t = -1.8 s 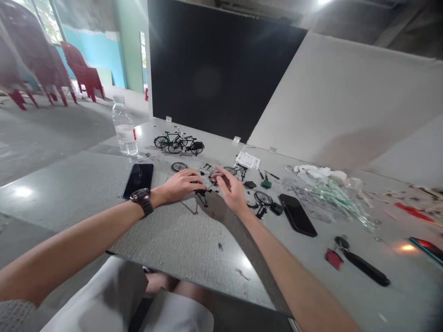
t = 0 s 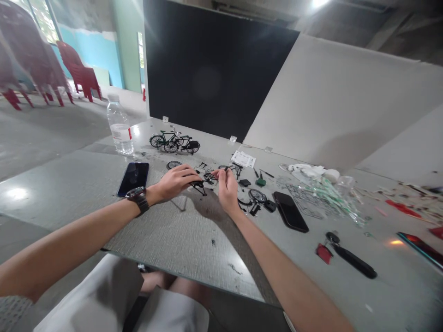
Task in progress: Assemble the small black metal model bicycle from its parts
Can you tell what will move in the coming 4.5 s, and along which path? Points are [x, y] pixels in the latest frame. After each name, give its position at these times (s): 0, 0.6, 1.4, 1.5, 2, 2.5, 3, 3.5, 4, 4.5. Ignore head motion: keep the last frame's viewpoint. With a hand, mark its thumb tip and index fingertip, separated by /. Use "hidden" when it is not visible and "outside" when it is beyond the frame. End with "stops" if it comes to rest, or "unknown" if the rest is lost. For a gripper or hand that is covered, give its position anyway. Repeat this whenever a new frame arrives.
small black screwdriver: [220, 173] [217, 176] [222, 176] [222, 176] [217, 179] [215, 174] [216, 174] [214, 175] [212, 174] [210, 179]
left hand: [195, 182]/[202, 181] [190, 181]/[201, 174] [197, 194]/[205, 176] [197, 192]/[204, 177] [197, 191]/[206, 180] [198, 187]/[209, 182] [199, 189]/[205, 184] [199, 191]/[206, 187] [197, 189]/[206, 190] [199, 192]/[204, 186]
right hand: [221, 170]/[214, 174] [218, 173]/[211, 177] [209, 176]/[215, 178] [208, 176]/[215, 178] [200, 183]/[215, 185] [214, 172]/[209, 175] [216, 172]/[213, 176] [214, 173]/[211, 178] [212, 174]/[211, 167] [212, 172]/[212, 174]

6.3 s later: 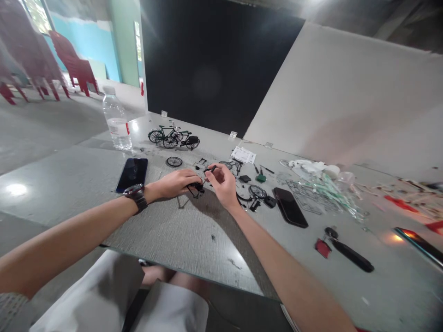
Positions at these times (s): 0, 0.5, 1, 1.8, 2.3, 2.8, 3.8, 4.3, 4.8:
left hand: [198, 189]/[201, 186] [196, 186]/[201, 182] [199, 189]/[201, 184] [197, 184]/[201, 181] [195, 183]/[199, 183] [197, 184]/[200, 182] [194, 181]/[199, 182] stops
right hand: [207, 172]/[208, 169] [209, 170]/[207, 165] [205, 172]/[210, 174] [207, 172]/[204, 174] [206, 172]/[206, 174] [203, 173]/[210, 178] [205, 171]/[208, 174] [208, 172]/[202, 166] [205, 172]/[205, 174]

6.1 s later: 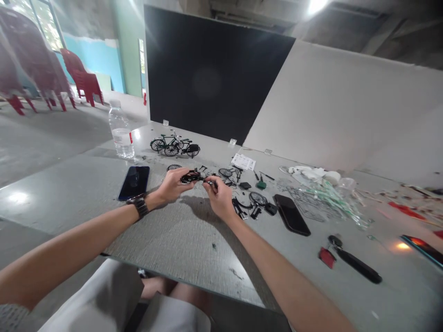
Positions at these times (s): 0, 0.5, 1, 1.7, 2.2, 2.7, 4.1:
left hand: [196, 181]/[197, 177] [196, 179]/[195, 178] [194, 190]/[199, 184] [196, 188]/[202, 178] [198, 187]/[201, 176] [198, 183]/[199, 179] [201, 184]/[202, 178]
right hand: [204, 182]/[205, 182] [203, 185]/[204, 180] [198, 190]/[197, 181] [198, 189]/[201, 180] [203, 185]/[203, 184] [207, 183]/[206, 178] [211, 180]/[211, 185]

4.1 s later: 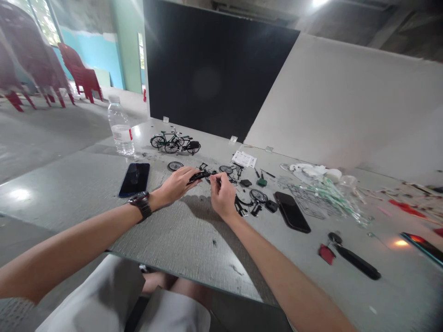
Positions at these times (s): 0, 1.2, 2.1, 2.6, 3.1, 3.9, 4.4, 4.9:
right hand: [212, 177]/[212, 182] [218, 175]/[214, 180] [218, 175]/[214, 181] [215, 175]/[213, 181] [217, 174]/[216, 178] [205, 180]/[205, 185] [204, 180]/[206, 185] [208, 177]/[211, 180]

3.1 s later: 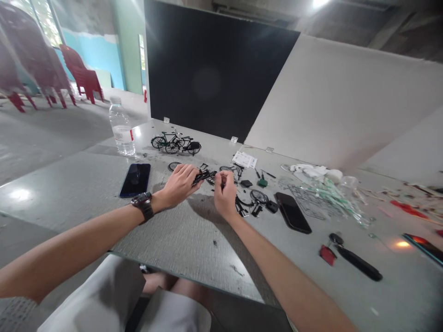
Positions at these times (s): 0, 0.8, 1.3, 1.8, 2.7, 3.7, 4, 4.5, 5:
small black screwdriver: [223, 183] [213, 188] [212, 187] [217, 185] [221, 183] [222, 185] [219, 185] [215, 188] [214, 185]
left hand: [202, 180]/[200, 177] [202, 180]/[200, 176] [201, 179]/[199, 176] [198, 181]/[199, 177] [198, 184]/[197, 179] [204, 198]/[207, 173] [204, 199]/[208, 174] [203, 196]/[205, 170] [204, 193]/[204, 170]
right hand: [218, 175]/[216, 178] [206, 181]/[206, 185] [205, 181]/[206, 186] [209, 178]/[212, 181] [216, 175]/[215, 181] [217, 176]/[214, 180] [213, 177]/[213, 186] [207, 181]/[207, 189] [207, 181]/[207, 179]

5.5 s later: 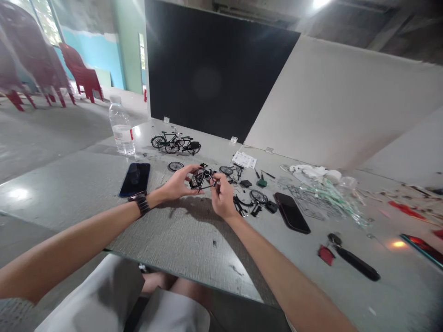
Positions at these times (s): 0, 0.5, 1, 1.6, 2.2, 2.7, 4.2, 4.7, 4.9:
partly assembled black model bicycle: [201, 179] [201, 181] [203, 184] [200, 182] [201, 182] [200, 179] [195, 170] [193, 172] [189, 167]
small black screwdriver: [217, 186] [219, 185] [223, 183] [218, 185] [218, 185] [217, 185] [209, 186] stops
left hand: [203, 192]/[203, 168] [204, 195]/[204, 171] [205, 200]/[210, 176] [204, 194]/[205, 173] [204, 195]/[206, 174] [204, 194]/[203, 172] [196, 169]/[197, 166] [200, 179]/[199, 169] [195, 171]/[189, 160]
right hand: [211, 180]/[210, 181] [214, 178]/[208, 172] [215, 173]/[215, 174] [207, 177]/[207, 174] [208, 177]/[210, 173] [209, 177]/[205, 171] [198, 184]/[201, 173] [201, 185]/[197, 175] [201, 184]/[199, 178]

